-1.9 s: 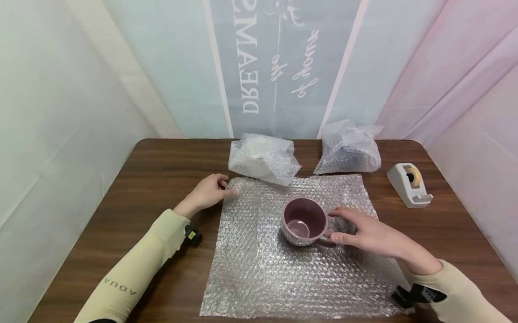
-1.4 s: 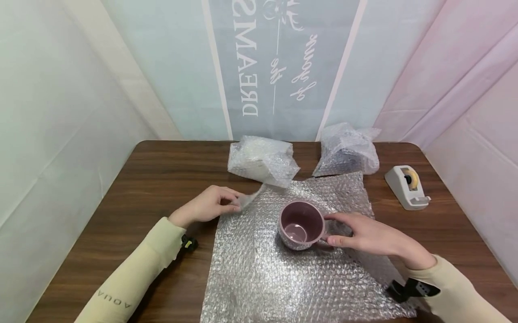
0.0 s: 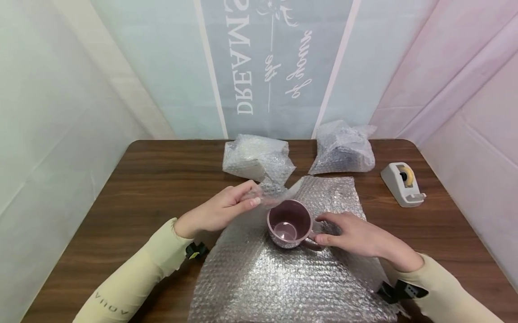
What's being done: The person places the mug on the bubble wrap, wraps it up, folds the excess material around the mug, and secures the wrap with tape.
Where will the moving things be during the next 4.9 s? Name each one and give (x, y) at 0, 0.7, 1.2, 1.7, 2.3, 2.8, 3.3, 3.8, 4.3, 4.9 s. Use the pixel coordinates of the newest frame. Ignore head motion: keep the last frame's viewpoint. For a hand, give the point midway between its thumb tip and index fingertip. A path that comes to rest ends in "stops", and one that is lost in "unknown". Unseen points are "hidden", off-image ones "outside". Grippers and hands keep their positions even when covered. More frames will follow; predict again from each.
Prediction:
bubble wrap sheet: (288, 254) (289, 254) (289, 254) (290, 254) (282, 251) (274, 249) (275, 249) (274, 249) (274, 248) (278, 245)
left hand: (263, 203) (275, 222) (279, 225) (279, 224) (280, 224) (282, 225) (283, 228) stops
right hand: (320, 230) (318, 230) (337, 235) (367, 259) (353, 242) (318, 227) (306, 215) (343, 194) (341, 188) (345, 195)

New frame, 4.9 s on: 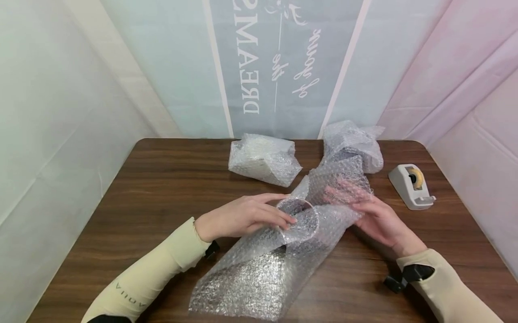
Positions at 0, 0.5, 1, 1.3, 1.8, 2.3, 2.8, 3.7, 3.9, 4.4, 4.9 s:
left hand: (286, 230) (286, 229) (286, 229) (286, 229) (288, 230) (288, 230) (289, 225) (291, 223) (290, 223) (287, 227) (258, 230)
right hand: (352, 196) (342, 203) (332, 188) (355, 176) (356, 173) (316, 198) (304, 224) (338, 227) (340, 231) (313, 222) (311, 223)

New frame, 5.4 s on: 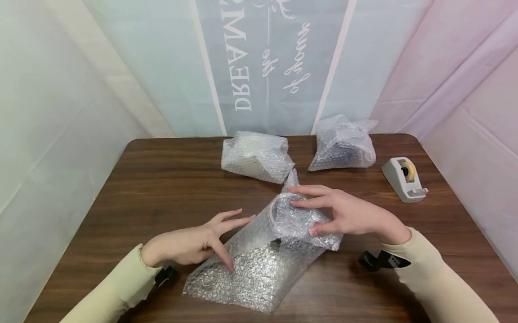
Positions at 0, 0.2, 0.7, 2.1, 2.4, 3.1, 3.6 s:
bubble wrap sheet: (275, 245) (275, 245) (278, 238) (282, 230) stops
left hand: (225, 261) (223, 261) (238, 237) (289, 192) (295, 204) (297, 219) (296, 219)
right hand: (305, 220) (304, 220) (303, 220) (293, 221) (293, 221) (305, 222) (398, 180)

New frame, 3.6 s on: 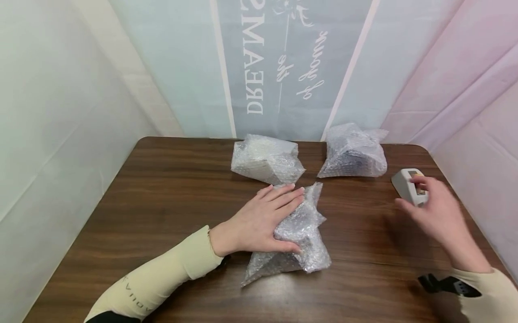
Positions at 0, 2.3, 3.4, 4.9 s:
piece of clear tape: hidden (428, 215) (314, 221) hidden
right hand: (409, 190) (441, 223) (325, 230) (315, 238)

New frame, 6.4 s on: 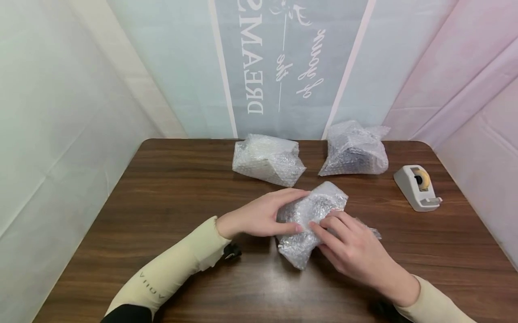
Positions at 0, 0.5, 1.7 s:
bubble wrap sheet: (312, 222) (323, 197) hidden
left hand: (310, 210) (306, 196) unknown
right hand: (319, 233) (327, 205) unknown

